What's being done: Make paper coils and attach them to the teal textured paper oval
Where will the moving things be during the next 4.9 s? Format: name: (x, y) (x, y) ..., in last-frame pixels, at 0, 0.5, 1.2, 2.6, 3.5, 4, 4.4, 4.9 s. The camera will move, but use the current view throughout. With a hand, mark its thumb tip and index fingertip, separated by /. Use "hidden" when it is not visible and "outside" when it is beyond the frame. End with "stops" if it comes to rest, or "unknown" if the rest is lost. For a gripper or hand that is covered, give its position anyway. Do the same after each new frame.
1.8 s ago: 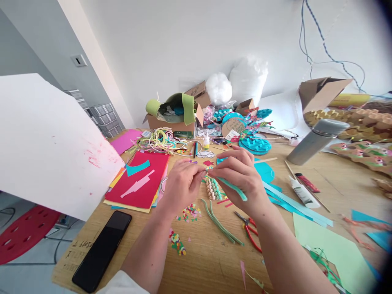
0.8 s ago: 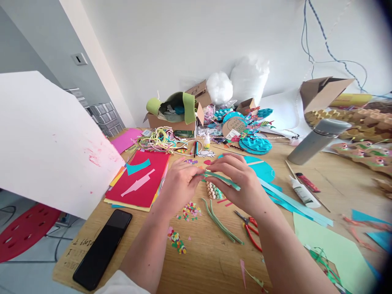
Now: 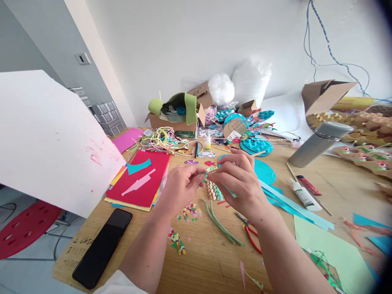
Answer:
mint green paper strip coil: (211, 177) (203, 177) (217, 176) (198, 172) (205, 173) (198, 173) (203, 176) (206, 174)
thin wooden stick: (254, 155) (253, 165) (249, 171) (249, 168) (252, 164) (248, 171) stops
left hand: (205, 175)/(208, 173) (205, 178)/(201, 183) (203, 173)/(210, 171) (204, 175)/(207, 168) (206, 173)/(204, 184) (205, 174)/(206, 172) (203, 178)/(207, 178) (201, 176)/(206, 179)
right hand: (214, 177)/(209, 181) (215, 180)/(206, 185) (211, 175)/(209, 173) (213, 178)/(210, 182) (213, 177)/(207, 182) (214, 177)/(206, 181) (210, 176)/(206, 179) (210, 174)/(209, 178)

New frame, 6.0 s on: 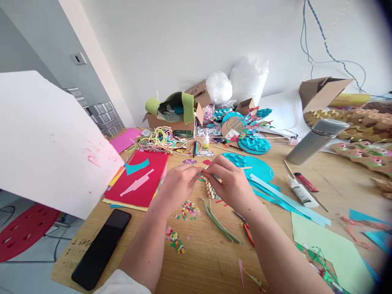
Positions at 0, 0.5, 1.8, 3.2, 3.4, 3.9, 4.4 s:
thin wooden stick: (244, 168) hidden (234, 168) hidden (237, 160) hidden hidden
left hand: (200, 174)/(207, 172) (200, 174)/(205, 174) (200, 174)/(204, 175) (202, 172)/(199, 182) (202, 175)/(203, 169) (199, 172)/(203, 169) (200, 173)/(199, 180)
right hand: (205, 172)/(204, 177) (206, 173)/(208, 175) (204, 172)/(202, 173) (205, 173)/(201, 176) (204, 171)/(202, 174) (207, 172)/(207, 167) (207, 171)/(206, 174)

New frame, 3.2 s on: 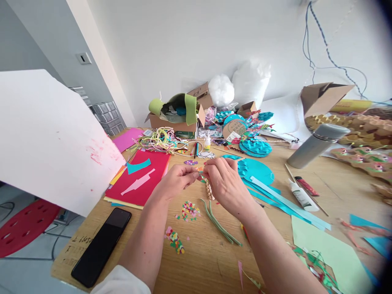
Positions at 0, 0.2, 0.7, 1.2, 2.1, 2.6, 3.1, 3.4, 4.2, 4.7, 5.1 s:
mint green paper strip coil: (200, 176) (197, 174) (205, 171) (202, 173) (208, 169) (208, 173) (204, 172) (206, 174) (210, 175) stops
thin wooden stick: hidden (239, 161) hidden hidden (230, 144) (222, 142) (209, 148) (214, 149) (218, 150) (221, 150) (216, 150)
left hand: (204, 173)/(200, 182) (203, 176)/(205, 170) (200, 172)/(205, 169) (202, 173)/(201, 181) (217, 172)/(212, 169) (215, 169)/(209, 171) (210, 164)/(202, 170) (213, 166)/(207, 172) (217, 168)/(211, 176) stops
right hand: (206, 173)/(203, 177) (206, 172)/(204, 175) (209, 172)/(209, 168) (208, 172)/(208, 175) (212, 166)/(212, 167) (215, 165)/(213, 167) (211, 163)/(212, 167) (211, 163)/(212, 168) (212, 163)/(214, 168) (215, 165)/(216, 174) (214, 161)/(211, 170)

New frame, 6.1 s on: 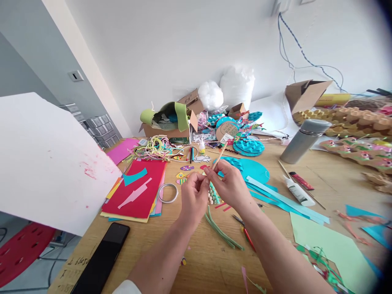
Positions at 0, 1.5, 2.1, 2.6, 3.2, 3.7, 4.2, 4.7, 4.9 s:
mint green paper strip coil: (208, 179) (210, 194) (210, 192) (204, 182) (209, 165) (211, 162) (215, 162) stops
thin wooden stick: (219, 158) (222, 159) (263, 172) (265, 203) (266, 185) stops
left hand: (212, 175)/(207, 185) (219, 181)/(223, 185) (218, 182)/(219, 184) (207, 174)/(204, 169) (206, 171)/(200, 163) (211, 175)/(206, 166) (213, 177)/(206, 169) (213, 179)/(209, 178) (213, 179)/(209, 179)
right hand: (206, 168)/(212, 178) (217, 161)/(216, 171) (263, 161)/(263, 169) (232, 172)/(236, 177) (206, 168)/(207, 175) (209, 167)/(209, 171) (212, 166)/(214, 172) stops

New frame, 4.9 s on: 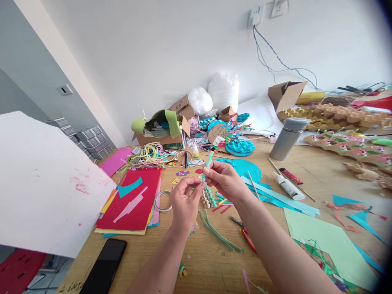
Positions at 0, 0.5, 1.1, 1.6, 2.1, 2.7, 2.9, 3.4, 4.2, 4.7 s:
mint green paper strip coil: (208, 167) (206, 166) (203, 173) (205, 172) (207, 169) (196, 180) (196, 185) (198, 180) (213, 195) (214, 195)
left hand: (205, 183)/(202, 183) (205, 182)/(200, 181) (201, 178)/(200, 178) (205, 183)/(200, 180) (207, 184)/(200, 181) (197, 175)/(197, 177) (197, 177)/(196, 178) (195, 174)/(193, 173) stops
right hand: (203, 169)/(207, 175) (204, 170)/(204, 174) (201, 174)/(203, 178) (202, 172)/(203, 175) (203, 169)/(207, 174) (195, 189)/(204, 193) (195, 191)/(203, 195) (199, 188)/(203, 189) (216, 194)/(217, 197) (215, 196)/(211, 188)

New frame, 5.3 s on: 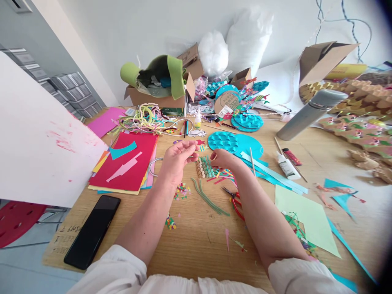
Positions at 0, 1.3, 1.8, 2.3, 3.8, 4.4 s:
mint green paper strip coil: (209, 167) (200, 155) (201, 152) (210, 166) (210, 167) (211, 170)
right hand: (212, 167)/(209, 162) (200, 158)/(204, 156) (204, 156)/(208, 161) (212, 166)/(214, 171) (213, 167)/(217, 173) (206, 167)/(211, 173)

